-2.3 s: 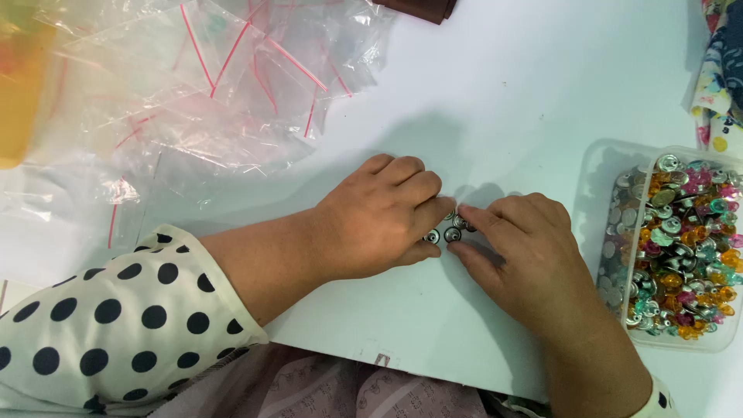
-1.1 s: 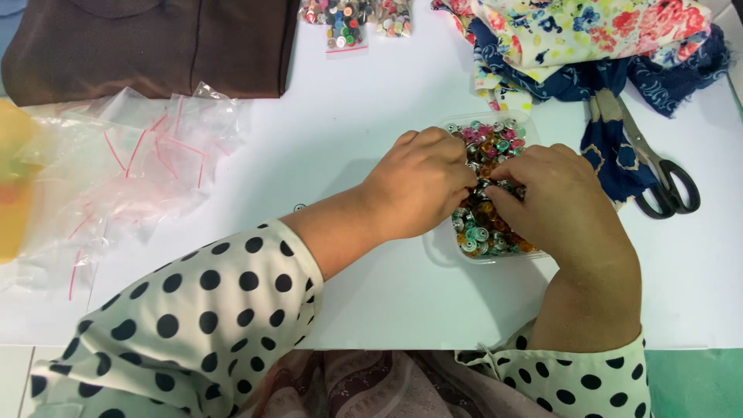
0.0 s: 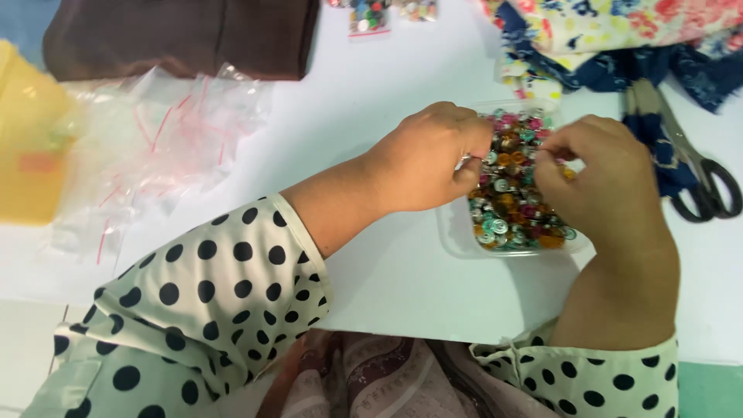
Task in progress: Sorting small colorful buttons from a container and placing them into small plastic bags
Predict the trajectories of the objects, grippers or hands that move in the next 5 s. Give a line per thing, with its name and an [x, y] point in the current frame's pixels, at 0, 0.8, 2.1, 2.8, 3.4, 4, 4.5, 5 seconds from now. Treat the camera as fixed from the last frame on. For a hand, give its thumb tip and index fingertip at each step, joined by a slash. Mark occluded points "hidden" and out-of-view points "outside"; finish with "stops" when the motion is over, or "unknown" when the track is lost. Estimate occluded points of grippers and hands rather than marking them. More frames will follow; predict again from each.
round silver button: [460, 189] hidden [343, 199] [346, 195] [344, 195] [344, 194] [335, 191] hidden
left hand: [463, 161]/[465, 162] [315, 167]/[311, 165] [325, 234]/[319, 191] [323, 231]/[310, 199] [319, 231]/[311, 199] [318, 231]/[309, 198] [314, 214]/[314, 180] [439, 178]/[445, 173]
right hand: [554, 150]/[548, 160] [335, 164]/[318, 165] [345, 215]/[341, 183] [350, 217]/[342, 188] [349, 215]/[338, 187] [342, 214]/[341, 190] [345, 205]/[345, 183] [513, 182]/[513, 179]

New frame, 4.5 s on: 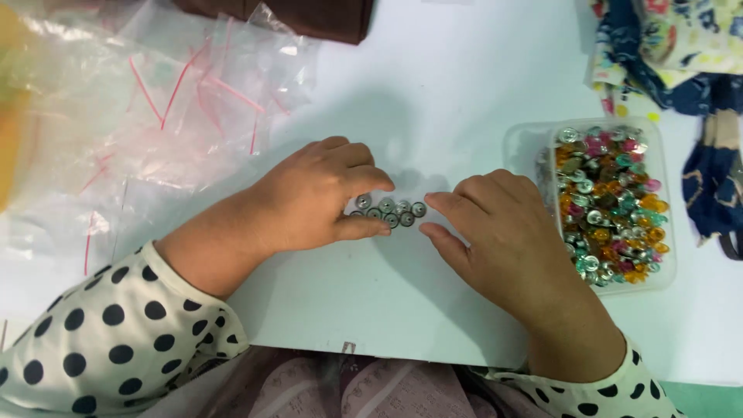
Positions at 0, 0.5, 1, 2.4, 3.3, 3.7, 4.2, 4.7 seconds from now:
left hand: [385, 231]/[387, 189] [549, 213]/[555, 207] [578, 178]/[577, 180] [331, 197]/[351, 190] [369, 237]/[360, 194] [364, 235]/[360, 193] [242, 313]/[217, 280] [214, 323]/[201, 286]
right hand: [428, 227]/[434, 203] [622, 223]/[618, 217] [617, 221]/[620, 232] [380, 231]/[374, 213] [381, 228]/[379, 194] [377, 241]/[380, 192] [250, 232]/[234, 207] [165, 110]/[133, 102]

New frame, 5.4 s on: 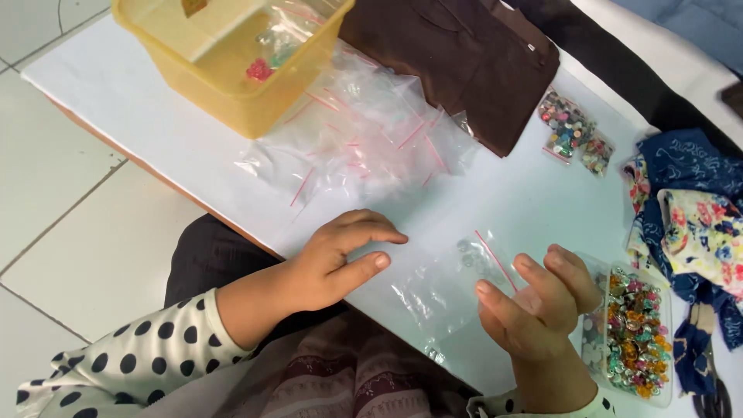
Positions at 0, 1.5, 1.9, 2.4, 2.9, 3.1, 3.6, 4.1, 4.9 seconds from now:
small clear zip bag with red seal: [453, 284] [535, 267] [537, 265] [547, 249] [541, 264] [539, 260] [518, 204] [516, 235] [518, 200]
left hand: [386, 256]/[402, 240] [524, 246]/[528, 254] [530, 253]/[534, 252] [527, 223]/[528, 223] [553, 253]/[566, 239] [550, 252]/[564, 232] [522, 230]/[537, 180] [515, 262]/[543, 215] [529, 229]/[541, 174]
right hand: [496, 292]/[479, 290] [536, 276]/[548, 279] [540, 270]/[537, 271] [558, 266]/[548, 267] [531, 265]/[523, 265] [536, 266]/[523, 265] [536, 269]/[532, 255] [514, 280]/[513, 274] [527, 276]/[528, 265]

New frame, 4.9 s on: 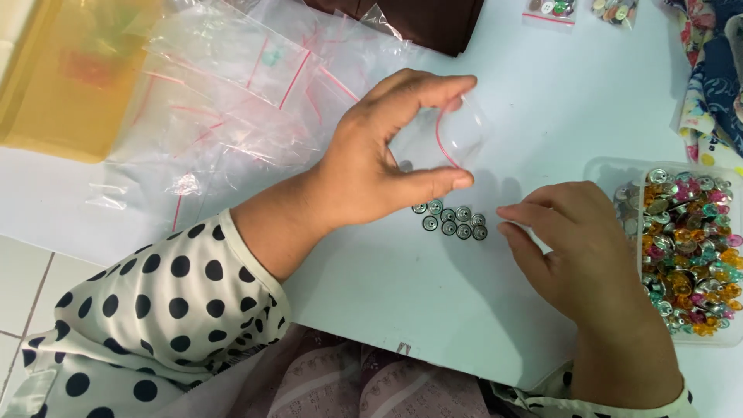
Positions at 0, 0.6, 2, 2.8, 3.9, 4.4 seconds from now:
small clear zip bag with red seal: [441, 137] [468, 207] [466, 193] [462, 192] [453, 175] [455, 187]
round silver button: [479, 232] [509, 219] hidden hidden hidden hidden
round silver button: [463, 231] hidden hidden [511, 229] hidden hidden
round silver button: [463, 214] hidden hidden hidden [476, 211] [516, 196]
left hand: [471, 178]/[466, 82] [473, 244]/[502, 169] [483, 236]/[507, 156] [471, 231]/[495, 160] [459, 214]/[481, 143] [463, 219]/[488, 156]
right hand: [506, 223]/[502, 210] [512, 223]/[524, 218] [545, 225]/[540, 218] [519, 230]/[525, 223] [486, 217]/[472, 205] [524, 199]/[511, 198]

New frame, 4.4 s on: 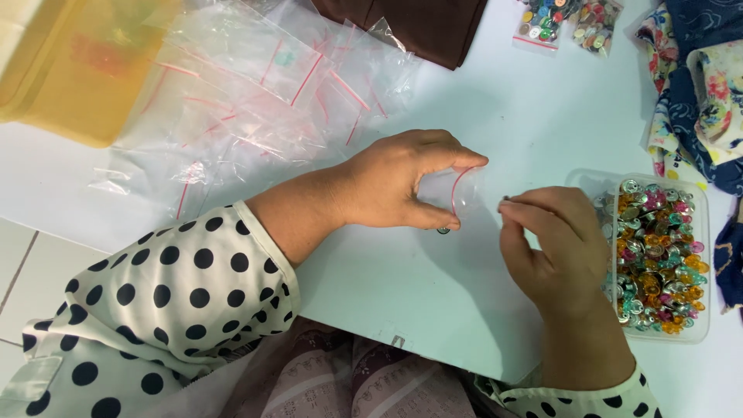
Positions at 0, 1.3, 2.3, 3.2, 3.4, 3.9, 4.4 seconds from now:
small clear zip bag with red seal: [450, 190] [465, 231] [448, 175] [445, 170] [445, 170] [442, 165] [460, 215]
round silver button: [443, 230] [492, 224] hidden hidden hidden hidden hidden
round silver button: [425, 223] [425, 223] [425, 223] hidden hidden hidden [495, 220]
left hand: [457, 221]/[481, 163] [466, 260]/[500, 204] [454, 209]/[476, 145] [460, 202]/[478, 138] [461, 202]/[478, 140] [452, 196]/[469, 134] [466, 246]/[495, 191]
right hand: [513, 204]/[501, 202] [500, 231]/[503, 233] [482, 210]/[483, 207] [437, 224]/[415, 218] [449, 227]/[426, 225] [454, 224]/[446, 226] [502, 220]/[490, 229]

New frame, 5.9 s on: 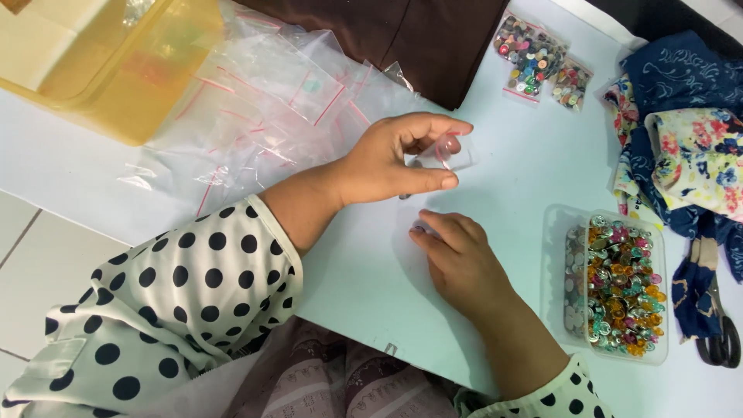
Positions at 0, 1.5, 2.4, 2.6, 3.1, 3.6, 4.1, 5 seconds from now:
small clear zip bag with red seal: [438, 157] [483, 236] [482, 233] [479, 232] [477, 233] [475, 210] [482, 213] [481, 193]
left hand: [455, 184]/[465, 131] [480, 274]/[499, 214] [484, 225]/[479, 237] [486, 219]/[480, 233] [482, 212]/[490, 224] [464, 183]/[474, 185] [467, 238]/[478, 202] [479, 231]/[486, 200]
right hand: [433, 237]/[415, 232] [495, 241]/[493, 241] [503, 234]/[496, 227] [505, 232]/[492, 226] [508, 230]/[490, 225] [460, 248]/[467, 229] [473, 244]/[485, 223] [460, 241]/[478, 215]

